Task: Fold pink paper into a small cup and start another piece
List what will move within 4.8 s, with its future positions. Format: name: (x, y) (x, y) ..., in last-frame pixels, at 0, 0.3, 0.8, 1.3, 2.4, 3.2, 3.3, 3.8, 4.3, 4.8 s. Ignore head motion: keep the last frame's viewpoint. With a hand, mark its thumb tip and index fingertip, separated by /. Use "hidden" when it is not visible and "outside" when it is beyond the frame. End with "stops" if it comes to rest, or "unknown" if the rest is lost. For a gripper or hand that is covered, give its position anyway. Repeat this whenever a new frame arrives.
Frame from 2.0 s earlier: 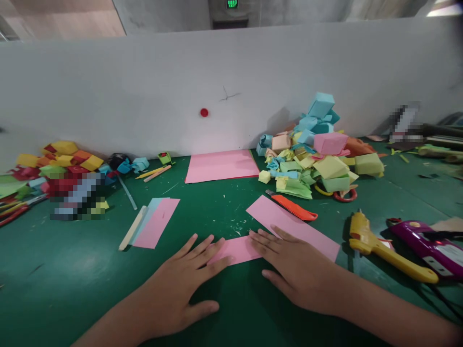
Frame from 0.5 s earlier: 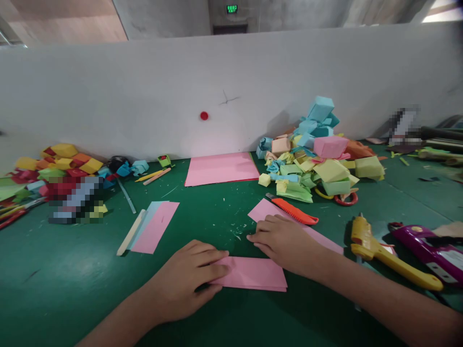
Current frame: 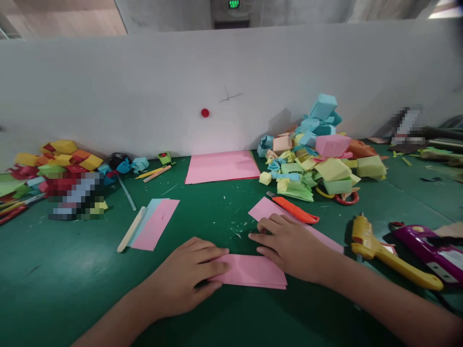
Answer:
right hand: (258, 248)/(249, 238) (259, 252)/(247, 238) (261, 255)/(250, 240) (261, 254)/(252, 241) (262, 253)/(259, 245) (263, 250)/(257, 241) (263, 248)/(253, 238) (260, 241)/(259, 244) (271, 229)/(270, 237) (286, 211)/(293, 216)

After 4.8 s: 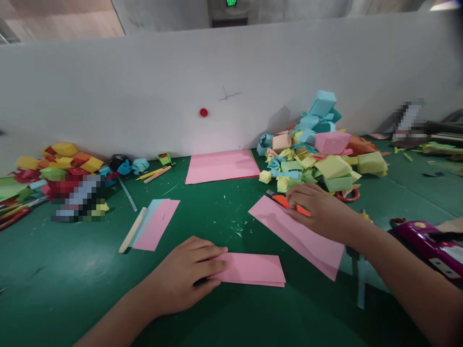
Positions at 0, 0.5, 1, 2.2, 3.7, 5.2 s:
folded pink origami paper: (244, 268) (244, 268) (244, 268) (241, 252) (242, 264) (241, 264)
left hand: (219, 276)/(230, 268) (219, 275)/(230, 269) (218, 275)/(230, 267) (208, 248)/(219, 237) (213, 258)/(222, 253) (208, 269)/(218, 262)
right hand: (286, 209)/(293, 214) (315, 190)/(313, 192) (337, 185)/(340, 189) (263, 258)/(259, 255) (270, 284)/(267, 287) (284, 230)/(256, 228)

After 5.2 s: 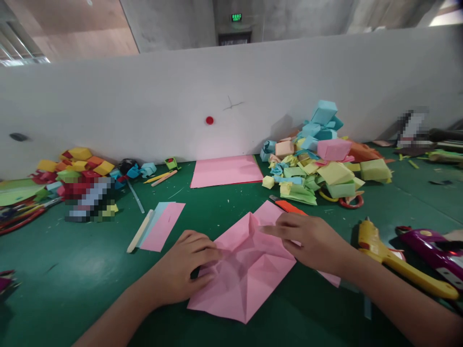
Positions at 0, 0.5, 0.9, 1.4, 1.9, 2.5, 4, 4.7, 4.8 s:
folded pink origami paper: (244, 266) (246, 246) (247, 243) (244, 241) (243, 235) (243, 233) (245, 236) (239, 251) (236, 256)
left hand: (212, 270)/(222, 263) (232, 299)/(222, 294) (239, 310)/(243, 268) (221, 261)/(236, 250) (212, 244)/(221, 229) (207, 252)/(235, 242) (209, 300)/(223, 259) (231, 238)/(231, 223) (227, 242)/(228, 233)
right hand: (287, 234)/(260, 231) (298, 236)/(279, 234) (295, 244)/(283, 241) (266, 261)/(262, 261) (271, 237)/(270, 238) (275, 238)/(253, 232) (296, 289)/(274, 245) (271, 257)/(261, 251) (272, 264)/(264, 265)

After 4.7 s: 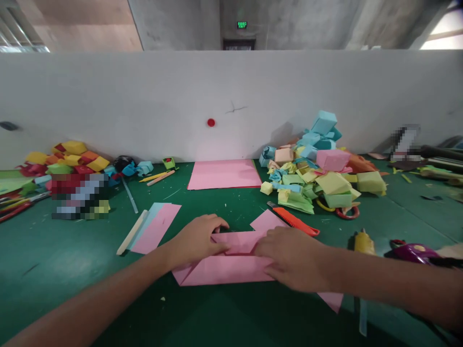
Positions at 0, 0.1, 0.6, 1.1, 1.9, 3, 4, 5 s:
folded pink origami paper: (235, 260) (232, 265) (251, 281) (250, 302) (244, 305) (250, 308) (243, 308) (256, 302)
left hand: (228, 246)/(228, 229) (223, 249)/(224, 240) (226, 267)/(236, 278) (232, 294)/(248, 292) (196, 316)/(221, 278) (216, 297)/(247, 293) (209, 326)/(244, 294) (208, 251)/(214, 257)
right hand: (269, 269)/(258, 261) (269, 276)/(261, 277) (278, 280)/(259, 273) (280, 306)/(257, 297) (295, 315)/(263, 294) (305, 327)/(271, 304) outside/(248, 279) (272, 272)/(255, 255)

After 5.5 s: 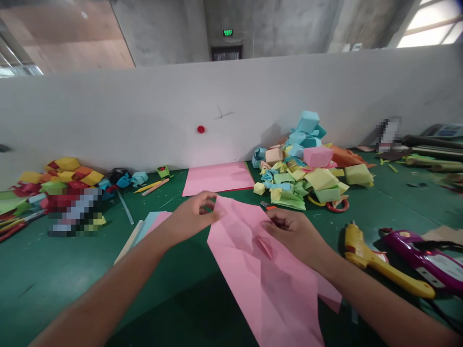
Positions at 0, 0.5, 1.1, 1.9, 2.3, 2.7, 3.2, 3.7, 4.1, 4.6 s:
folded pink origami paper: (266, 270) (255, 266) (256, 274) (257, 279) (259, 282) (267, 287) (269, 287) (270, 285) (269, 288) (275, 297)
left hand: (223, 214)/(222, 200) (223, 221)/(225, 221) (227, 229)/(229, 223) (230, 237)/(233, 231) (238, 241)/(234, 232) (244, 240)/(255, 235) (249, 245)/(246, 239) (245, 240)/(235, 247) (250, 243)/(237, 248) (245, 244)/(230, 247)
right hand: (263, 223)/(271, 233) (262, 230)/(258, 233) (256, 238)/(247, 240) (253, 242)/(245, 246) (254, 240)/(250, 241) (252, 240)/(253, 234) (256, 240)/(260, 245) (260, 237)/(263, 241) (259, 242)/(255, 242) (261, 243)/(259, 248)

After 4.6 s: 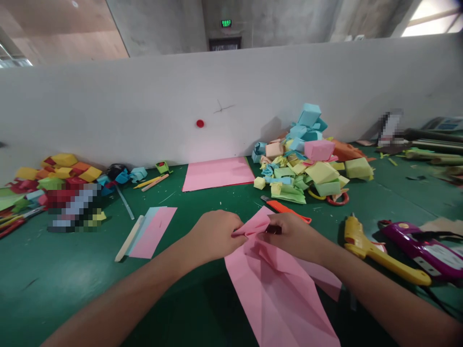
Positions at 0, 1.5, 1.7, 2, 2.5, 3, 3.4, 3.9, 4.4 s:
folded pink origami paper: (276, 287) (271, 288) (272, 288) (274, 284) (273, 284) (276, 286) (280, 287) (281, 286) (286, 286)
left hand: (246, 237)/(231, 240) (246, 238)/(228, 242) (245, 239)/(227, 242) (243, 235)/(225, 236) (245, 233)/(230, 238) (241, 234)/(244, 221) (244, 237)/(248, 237) (246, 233)/(247, 235) (243, 235)/(254, 223)
right hand: (262, 236)/(260, 241) (262, 241)/(257, 244) (262, 242)/(258, 246) (263, 238)/(260, 243) (262, 237)/(261, 241) (262, 236)/(269, 243) (263, 236)/(267, 242) (265, 236)/(269, 240) (265, 237)/(271, 241)

